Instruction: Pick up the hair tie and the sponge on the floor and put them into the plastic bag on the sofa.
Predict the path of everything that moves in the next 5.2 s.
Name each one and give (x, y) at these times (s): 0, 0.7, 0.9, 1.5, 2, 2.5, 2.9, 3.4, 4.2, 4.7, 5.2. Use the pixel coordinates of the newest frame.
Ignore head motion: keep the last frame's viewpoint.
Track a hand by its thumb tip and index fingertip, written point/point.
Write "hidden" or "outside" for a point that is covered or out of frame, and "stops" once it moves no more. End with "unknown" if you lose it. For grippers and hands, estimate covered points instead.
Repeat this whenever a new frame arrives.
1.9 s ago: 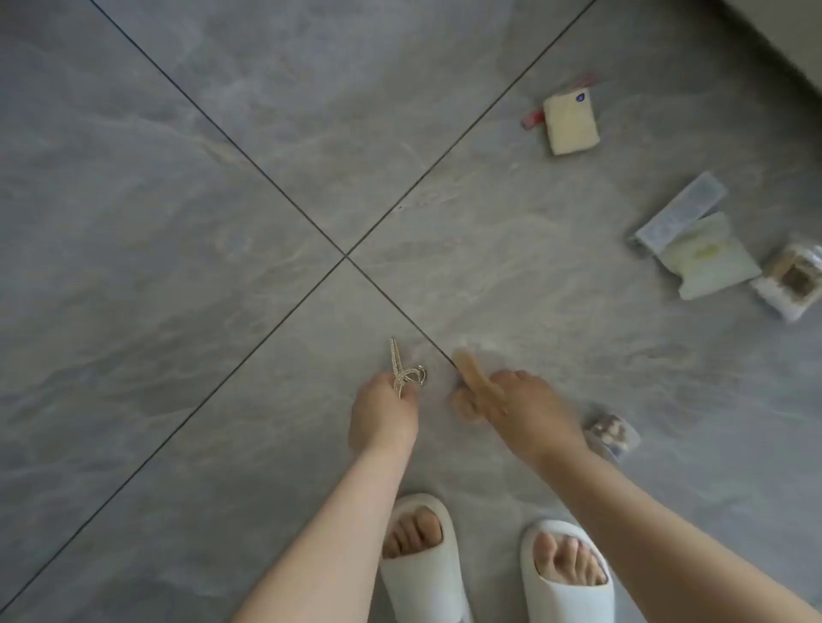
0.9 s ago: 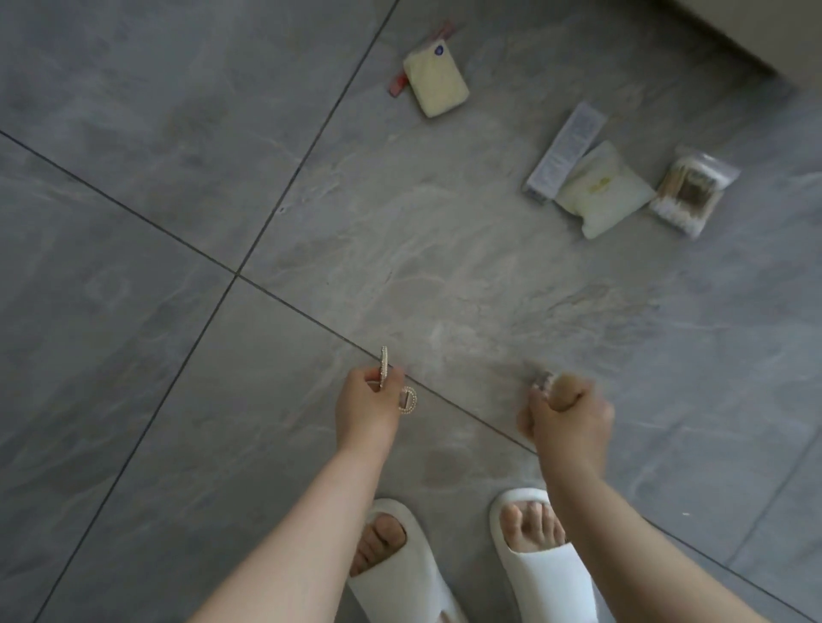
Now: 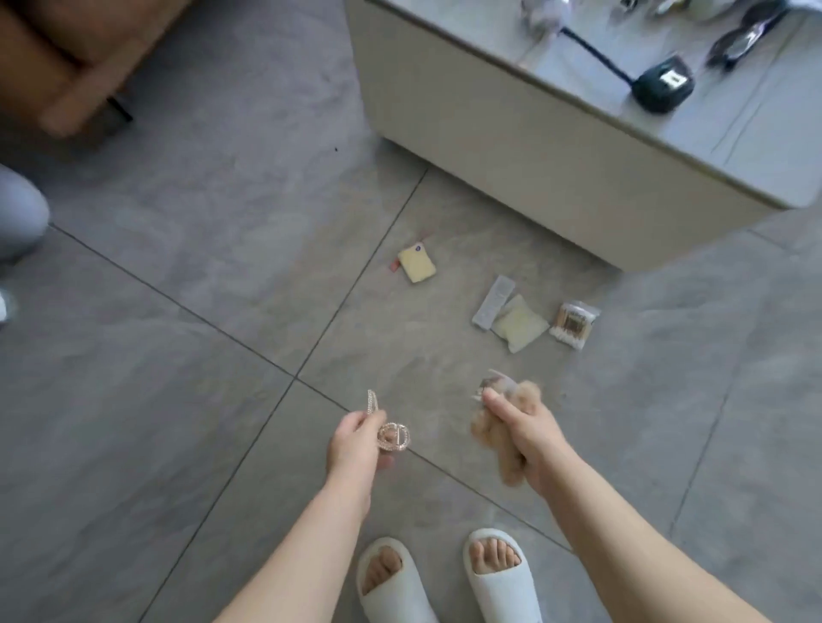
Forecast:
gold metal hair claw clip: (388, 432) hidden hidden hidden hidden hidden outside outside outside outside outside
fuzzy tan hair clip: (503, 437) (409, 201) hidden hidden hidden outside outside outside outside outside outside
small clear plastic case: (497, 387) hidden hidden hidden hidden hidden hidden outside outside outside outside

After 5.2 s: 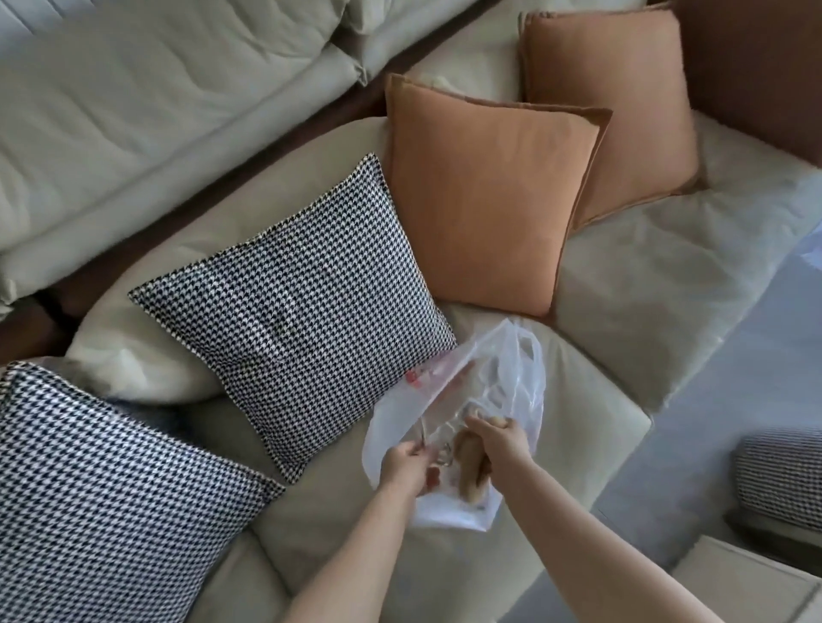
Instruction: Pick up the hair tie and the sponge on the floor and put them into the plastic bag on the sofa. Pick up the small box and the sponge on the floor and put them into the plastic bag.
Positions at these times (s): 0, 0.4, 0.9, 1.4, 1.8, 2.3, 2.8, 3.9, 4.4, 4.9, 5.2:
gold metal hair claw clip: (434, 450) (439, 429) hidden hidden hidden hidden hidden hidden hidden hidden hidden
fuzzy tan hair clip: (473, 461) (467, 439) stops
left hand: (441, 444)/(443, 452) (428, 429)/(403, 412) (454, 493)/(449, 462) outside outside unknown
right hand: (463, 413)/(475, 423) (469, 404)/(497, 403) (490, 504)/(516, 487) outside outside unknown

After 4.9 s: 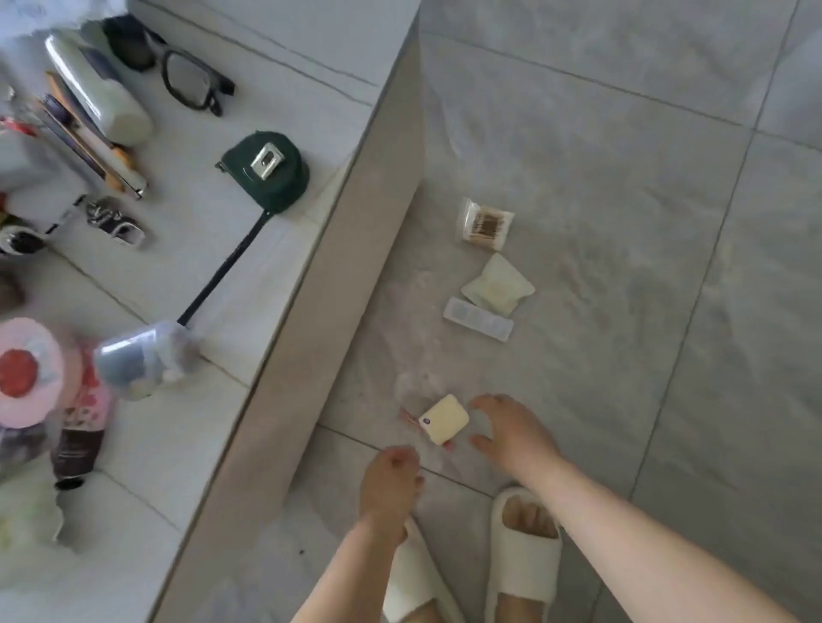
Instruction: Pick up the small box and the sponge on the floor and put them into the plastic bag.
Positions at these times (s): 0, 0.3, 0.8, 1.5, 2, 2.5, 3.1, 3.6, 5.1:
yellow sponge-like tissue pack: (443, 419) (438, 422) (455, 411) (515, 381) (548, 389) outside hidden hidden outside
slim pink stick: (414, 419) (414, 419) (427, 425) (473, 311) hidden hidden hidden hidden hidden
small long white box: (478, 320) (478, 320) (478, 320) (483, 326) (482, 349) hidden hidden hidden hidden
left hand: (410, 459)/(420, 460) (413, 432)/(422, 437) (412, 405)/(408, 418) (468, 330)/(461, 306) (477, 351)/(474, 382) unknown
right hand: (468, 436)/(466, 402) (449, 425)/(435, 390) (462, 404)/(460, 391) (513, 377)/(524, 374) (563, 392)/(563, 377) unknown

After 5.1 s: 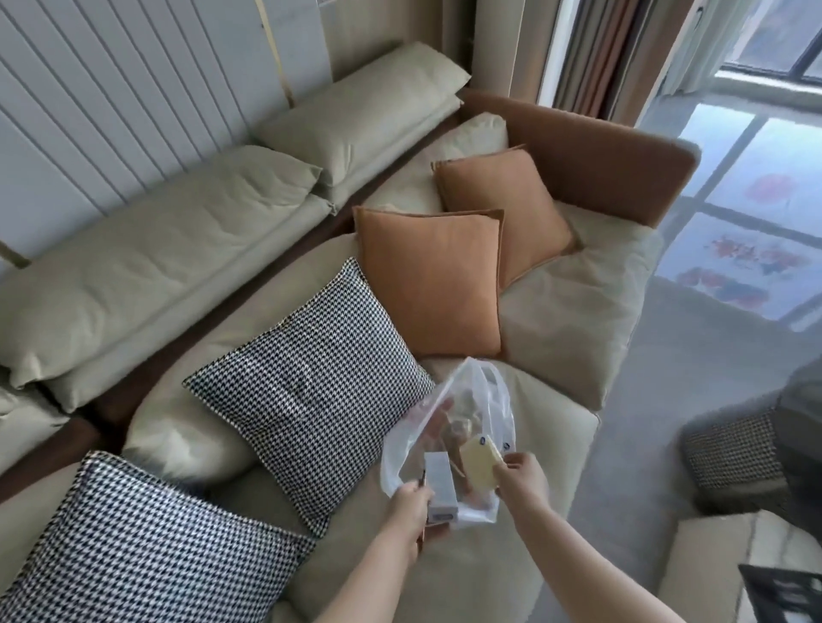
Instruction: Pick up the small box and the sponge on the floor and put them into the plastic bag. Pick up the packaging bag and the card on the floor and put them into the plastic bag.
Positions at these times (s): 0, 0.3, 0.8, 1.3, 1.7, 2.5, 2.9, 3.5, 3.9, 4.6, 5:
yellow sponge-like tissue pack: (480, 462) (462, 452) (433, 452) (433, 452) (433, 452) hidden hidden hidden hidden hidden hidden
small long white box: (439, 486) (438, 453) (427, 428) hidden hidden hidden hidden hidden hidden hidden hidden
left hand: (433, 498)/(446, 493) (433, 459)/(439, 451) (432, 450)/(424, 436) (481, 578)/(483, 553) outside unknown
right hand: (495, 464)/(497, 462) (474, 432)/(472, 433) (483, 432)/(485, 432) (530, 585)/(526, 576) outside unknown

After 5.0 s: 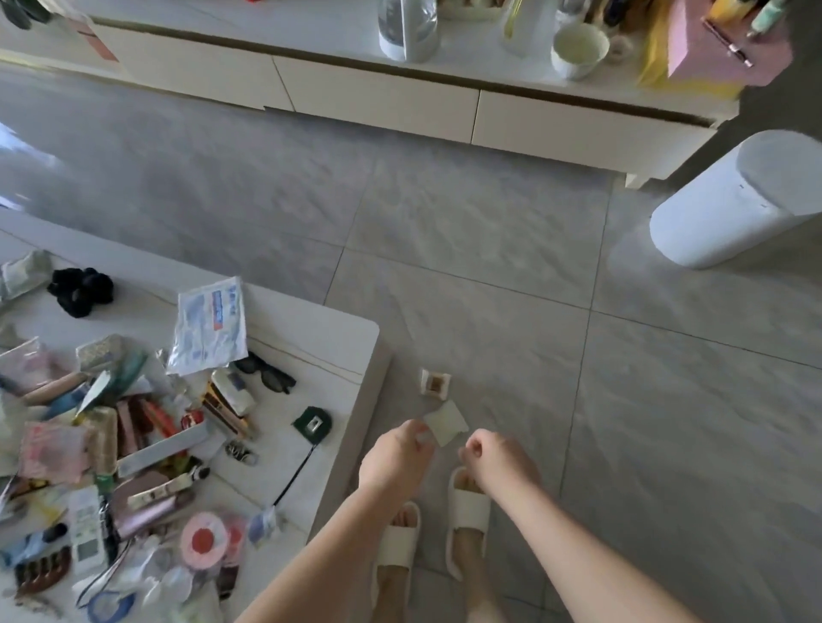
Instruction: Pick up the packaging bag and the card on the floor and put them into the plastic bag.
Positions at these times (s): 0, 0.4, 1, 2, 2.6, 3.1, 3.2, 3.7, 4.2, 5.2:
clear pack of cotton swabs: (434, 384) (434, 384) (434, 384) (428, 368) (277, 428) outside outside hidden hidden outside
pale green flat pouch: (446, 423) (446, 423) (446, 423) (459, 389) (355, 405) outside outside hidden hidden outside
left hand: (425, 433)/(427, 424) (427, 394)/(425, 395) (434, 390)/(423, 383) (430, 368)/(420, 374) (269, 432)/(266, 441) outside outside unknown
right hand: (462, 446)/(467, 457) (467, 411)/(472, 418) (444, 412)/(455, 406) (453, 384)/(466, 388) (348, 406)/(360, 395) outside outside unknown

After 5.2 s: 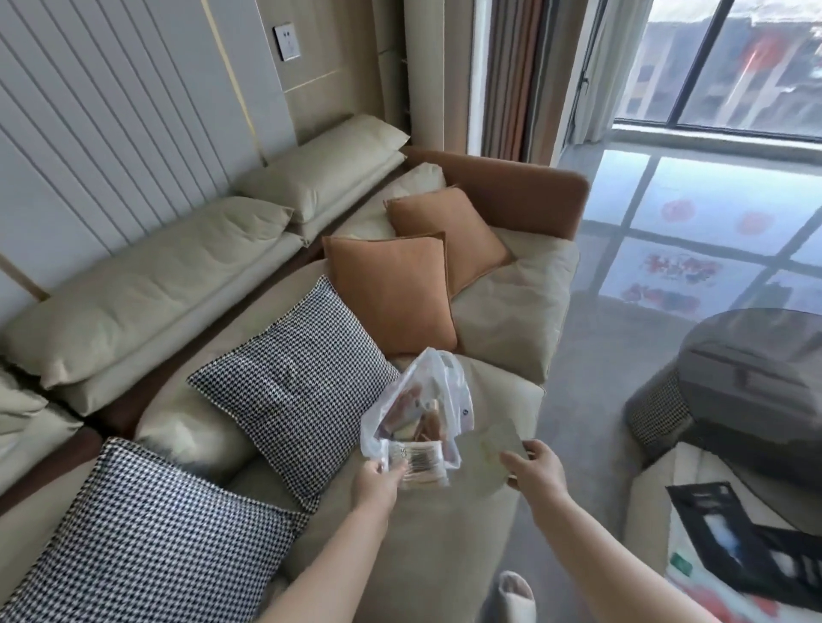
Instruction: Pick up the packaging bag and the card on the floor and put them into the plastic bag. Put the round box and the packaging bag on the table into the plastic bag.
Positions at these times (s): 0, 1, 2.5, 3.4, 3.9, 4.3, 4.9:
clear pack of cotton swabs: (417, 462) (390, 429) hidden hidden hidden hidden hidden
pale green flat pouch: (489, 456) (418, 409) hidden hidden hidden hidden hidden
left hand: (404, 457)/(401, 464) (399, 445)/(390, 440) outside outside outside outside outside
right hand: (500, 455)/(506, 446) (446, 406)/(437, 399) outside outside outside outside outside

